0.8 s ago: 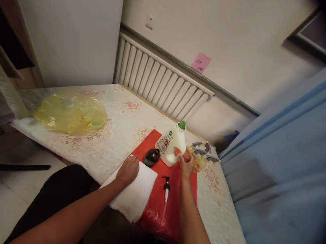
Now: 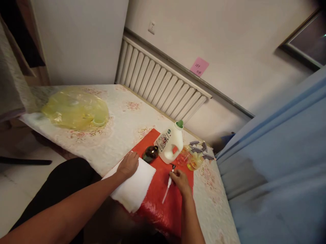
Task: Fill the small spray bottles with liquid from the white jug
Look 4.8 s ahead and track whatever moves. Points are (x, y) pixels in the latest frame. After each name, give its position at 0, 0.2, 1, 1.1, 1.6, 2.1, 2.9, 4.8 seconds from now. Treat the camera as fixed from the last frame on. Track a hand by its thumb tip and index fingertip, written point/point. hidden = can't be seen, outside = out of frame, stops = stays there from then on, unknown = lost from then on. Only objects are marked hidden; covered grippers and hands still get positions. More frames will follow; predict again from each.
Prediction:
dark green round bottle: (150, 154) (150, 154) (150, 154) (150, 154) (150, 154) (153, 152) (191, 173) (192, 172)
black pump head with white tube: (172, 173) (169, 167) (159, 144) (157, 147) (157, 146) (161, 146) (202, 169) (200, 167)

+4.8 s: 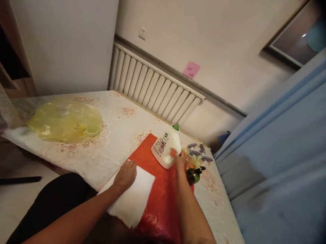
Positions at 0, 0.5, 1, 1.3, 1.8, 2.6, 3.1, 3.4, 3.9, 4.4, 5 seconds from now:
white detergent jug: hidden (173, 136) (156, 149) (152, 150) stops
left hand: (134, 168)/(136, 168) (134, 169)/(136, 168) (133, 169)/(135, 169) (134, 169)/(136, 168) (135, 168)/(136, 169) (136, 167)/(136, 168) (137, 166)/(135, 168) (137, 166)/(136, 168) (136, 167)/(135, 168) (138, 178)/(141, 176) (138, 181)/(140, 177)

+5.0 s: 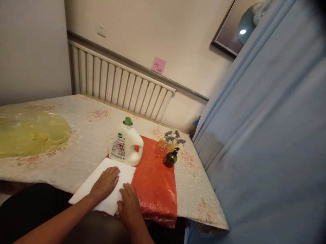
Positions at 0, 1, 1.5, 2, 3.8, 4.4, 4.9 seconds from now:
left hand: (117, 176)/(120, 172) (134, 186)/(139, 167) (133, 188)/(137, 169) unknown
right hand: (121, 204)/(120, 190) (148, 192)/(155, 176) (150, 193)/(160, 176) (151, 193)/(159, 176) (150, 193)/(158, 177) (162, 177)/(165, 170) (166, 157)/(178, 156)

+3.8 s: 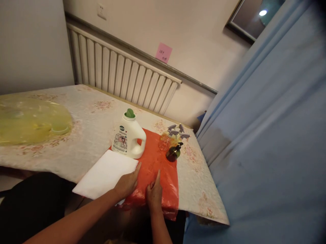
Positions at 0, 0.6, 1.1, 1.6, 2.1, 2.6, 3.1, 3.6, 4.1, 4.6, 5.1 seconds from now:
dark green round bottle: (173, 153) (173, 153) (174, 153) (174, 153) (146, 176) (140, 182) stops
black pump head with white tube: (178, 146) (178, 146) (178, 147) (180, 146) (151, 163) (145, 170) (146, 171) (146, 164) (145, 157) (143, 157) (126, 147)
left hand: (134, 180)/(140, 163) (136, 172)/(139, 169) (130, 169)/(131, 169) (129, 169)/(130, 170) (140, 171)/(142, 159) (143, 176)/(146, 171) (140, 179)/(147, 172) (146, 171)/(148, 164) (145, 162)/(147, 157) (144, 162)/(146, 156) (131, 147)/(129, 148)
right hand: (152, 186)/(160, 171) (164, 171)/(168, 165) (169, 152)/(181, 151) (169, 153)/(179, 150) (143, 183)/(151, 165) (137, 189)/(145, 168) (136, 190)/(144, 170) (137, 190)/(146, 170) (136, 191)/(144, 171) (137, 191)/(145, 171) (136, 193)/(150, 169)

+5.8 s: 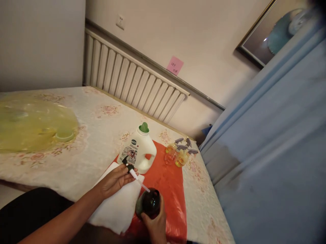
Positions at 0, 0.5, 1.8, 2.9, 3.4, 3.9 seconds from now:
dark green round bottle: (149, 204) (170, 170) (158, 127) (156, 123) (153, 122) (152, 122)
left hand: (131, 168)/(132, 165) (126, 167)/(129, 166) (124, 163)/(129, 162) stops
right hand: (145, 213)/(157, 193) (164, 176)/(175, 161) (162, 132)/(158, 118) (163, 127)/(154, 115) (159, 125)/(150, 115) (157, 124)/(149, 115)

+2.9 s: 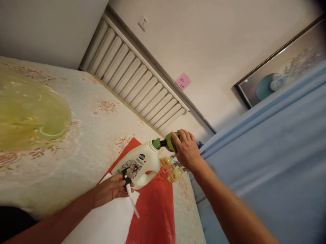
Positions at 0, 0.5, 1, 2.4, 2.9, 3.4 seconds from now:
dark green round bottle: (172, 142) (170, 140) (169, 140) (161, 202) (150, 221) (155, 235)
black pump head with white tube: (127, 180) (128, 180) (128, 180) (127, 175) (123, 180) (133, 196)
left hand: (127, 180)/(131, 178) (127, 180)/(131, 178) (127, 181)/(131, 178) (126, 175)/(131, 171) (126, 183)/(129, 177) (145, 213)/(144, 200)
right hand: (178, 147)/(171, 133) (176, 145)/(169, 132) (175, 143)/(168, 132) (159, 211)/(164, 187) (147, 234)/(155, 204) (147, 242)/(158, 212)

